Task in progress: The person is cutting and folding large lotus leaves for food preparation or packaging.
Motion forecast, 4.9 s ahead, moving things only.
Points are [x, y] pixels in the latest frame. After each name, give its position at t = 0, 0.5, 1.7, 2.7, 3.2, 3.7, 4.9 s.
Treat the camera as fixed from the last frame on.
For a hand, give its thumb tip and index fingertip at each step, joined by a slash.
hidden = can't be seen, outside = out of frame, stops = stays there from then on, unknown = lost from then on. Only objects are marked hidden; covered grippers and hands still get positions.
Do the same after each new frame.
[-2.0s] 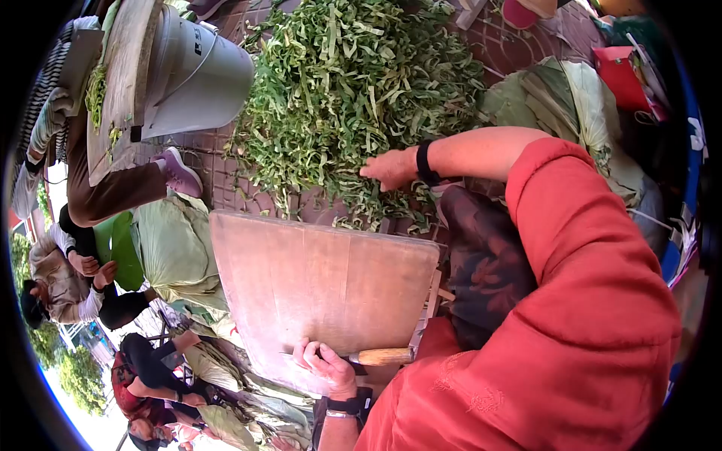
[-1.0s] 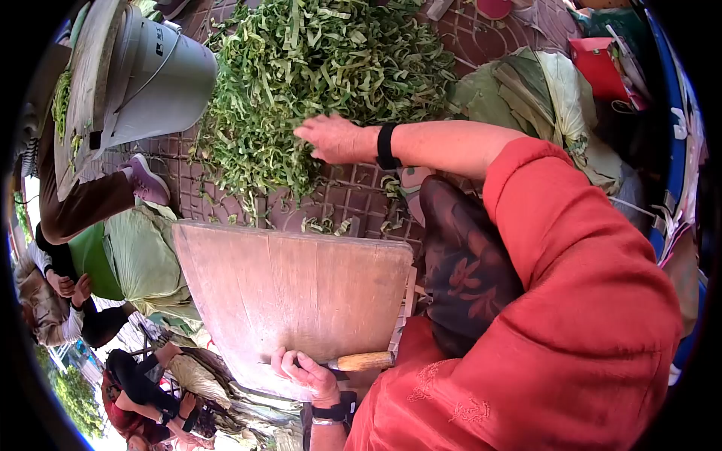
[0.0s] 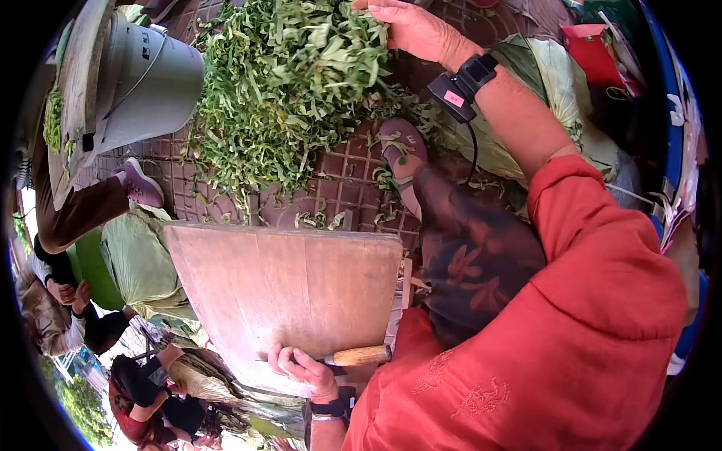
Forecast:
heap of shredded lotus leaf strips: [296, 85] [296, 87] [289, 98] [291, 104] [286, 109] [290, 102] [277, 76]
right hand: [371, 18]/[355, 11] [419, 108]/[413, 95] [300, 61]/[305, 43] [313, 127]/[301, 124] [295, 71]/[282, 58] [351, 98]/[322, 69] [276, 13]/outside

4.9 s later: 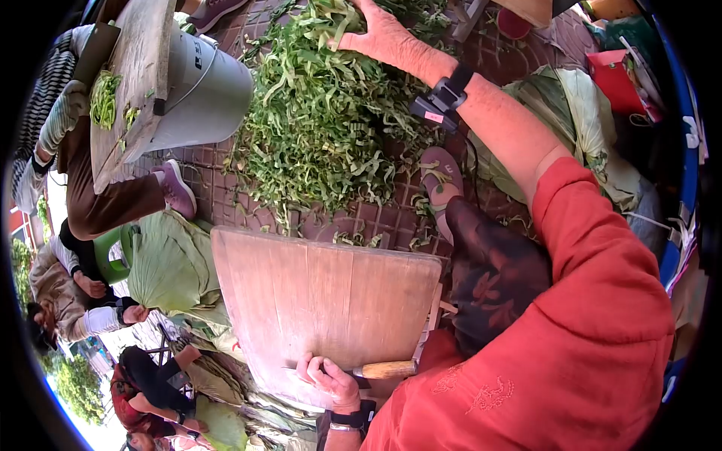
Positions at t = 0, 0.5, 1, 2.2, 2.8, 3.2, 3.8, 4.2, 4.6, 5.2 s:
torn green lotus leaf: [587, 110] [587, 110] [587, 110] [602, 126] [618, 130] [604, 132] [181, 393] [292, 400] [297, 403] [299, 409]
heap of shredded lotus leaf strips: [329, 101] [336, 113] [344, 88] [351, 79] stops
left hand: [325, 363]/[321, 360] [325, 362]/[321, 359] [325, 362]/[320, 360] [321, 362]/[317, 360] [325, 364]/[317, 361] [323, 395]/[319, 391] [345, 416]/[340, 404] [328, 419]/[326, 407] [312, 417]/[307, 409] [313, 410]/[309, 405]
right hand: [334, 43]/[347, 1] [356, 179]/[335, 168] [340, 78]/[327, 55] [594, 148]/[591, 143] [634, 129]/[630, 119] [649, 111]/[643, 99] unknown

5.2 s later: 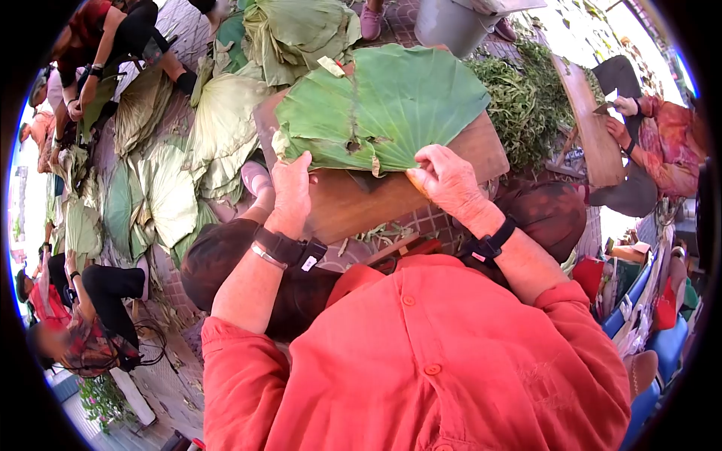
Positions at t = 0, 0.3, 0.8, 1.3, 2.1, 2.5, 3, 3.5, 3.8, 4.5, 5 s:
cleaver with wooden handle: [378, 180] [378, 180] [378, 180] [378, 180] [386, 173] [415, 184] [456, 149] [486, 160] [508, 149] [502, 128] [506, 126]
torn green lotus leaf: [378, 113] [379, 109] [378, 110] [374, 107] [375, 107] [379, 104] [377, 110] [389, 109] [409, 114] [381, 124] [379, 118]
narrow pale strip of lotus leaf: hidden hidden hidden [439, 130] [480, 121] [480, 121] [480, 121] [480, 121] hidden hidden hidden
left hand: [309, 153]/[307, 148] [312, 151]/[310, 150] [314, 152]/[311, 146] [310, 153]/[309, 149] [306, 151]/[304, 148] [299, 144]/[298, 140] [292, 152]/[287, 151] [331, 148]/[323, 124] [377, 173]/[378, 148] [344, 166]/[345, 157] [411, 197]/[405, 183]
right hand: [412, 175]/[420, 159] [392, 167]/[390, 160] [394, 179]/[384, 170] [470, 108]/[471, 105] [411, 196]/[417, 156] [471, 197]/[456, 166] [508, 192]/[495, 174] [525, 195]/[513, 186] [539, 192]/[527, 184] [530, 175]/[524, 164] [521, 172]/[534, 160]

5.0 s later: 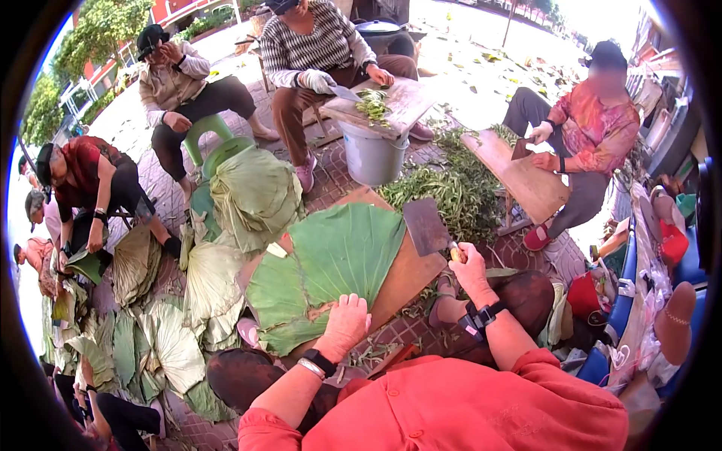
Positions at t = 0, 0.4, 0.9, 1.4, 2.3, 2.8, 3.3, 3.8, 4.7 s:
cleaver with wooden handle: [429, 231] [422, 236] [415, 248] [412, 250] [418, 255] stops
left hand: [368, 318]/[359, 309] [369, 315]/[359, 307] [370, 315]/[365, 310] [375, 317]/[367, 309] [367, 313]/[366, 294] [364, 311]/[369, 293] stops
right hand: [452, 261]/[460, 245] [447, 266]/[453, 249] [430, 271]/[436, 254] [424, 270]/[430, 256] [543, 251]/[541, 247] [520, 350]/[520, 348] [531, 332]/[538, 330] [527, 325]/[536, 324] [546, 333]/[549, 332]

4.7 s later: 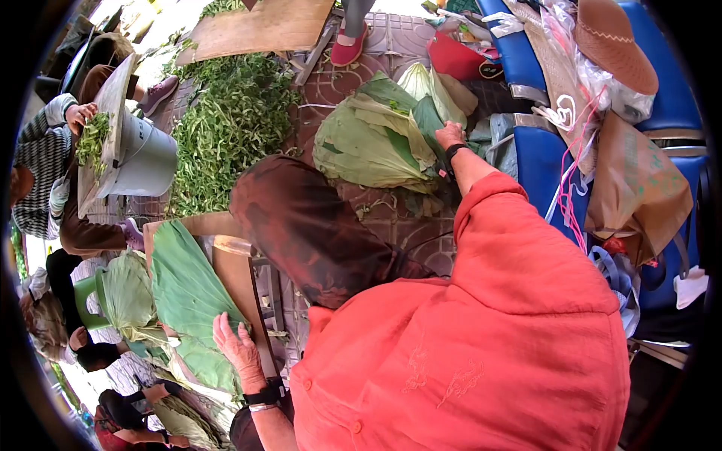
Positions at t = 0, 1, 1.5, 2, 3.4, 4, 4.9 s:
dark green lotus leaf with pale underside: [431, 124] [428, 126] [437, 125] [413, 111] [193, 351] [192, 347] [188, 342]
left hand: [239, 327]/[224, 313] [240, 327]/[223, 314] [241, 326]/[223, 313] [240, 328]/[221, 318] [201, 379]/[197, 362] [207, 368]/[209, 359] [214, 365]/[220, 361]
right hand: [442, 130]/[444, 125] [468, 94]/[469, 89] [408, 141]/[411, 131] [411, 130]/[411, 129] [185, 285]/[185, 287] [178, 277]/[176, 279] [174, 264]/[173, 266]

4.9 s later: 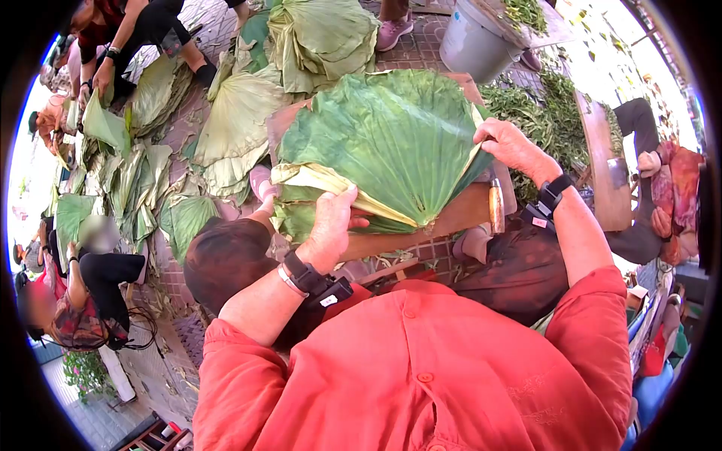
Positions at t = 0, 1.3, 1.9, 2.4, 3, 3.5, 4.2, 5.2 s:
dark green lotus leaf with pale underside: [384, 149] [389, 149] [384, 155] [393, 149] [401, 148] [385, 151] [386, 156] [385, 168]
left hand: [353, 185]/[356, 191] [396, 220]/[390, 218] [397, 223]/[389, 208] [414, 224]/[414, 183] [407, 224]/[406, 188] [412, 223]/[412, 184] [411, 222]/[411, 185] [260, 185]/[239, 182]
right hand: [487, 146]/[481, 142] [484, 144]/[483, 133] [488, 143]/[488, 126] [496, 139]/[496, 127] [393, 180]/[382, 152] [419, 126]/[419, 99] [453, 157]/[453, 146] [469, 173]/[470, 164]

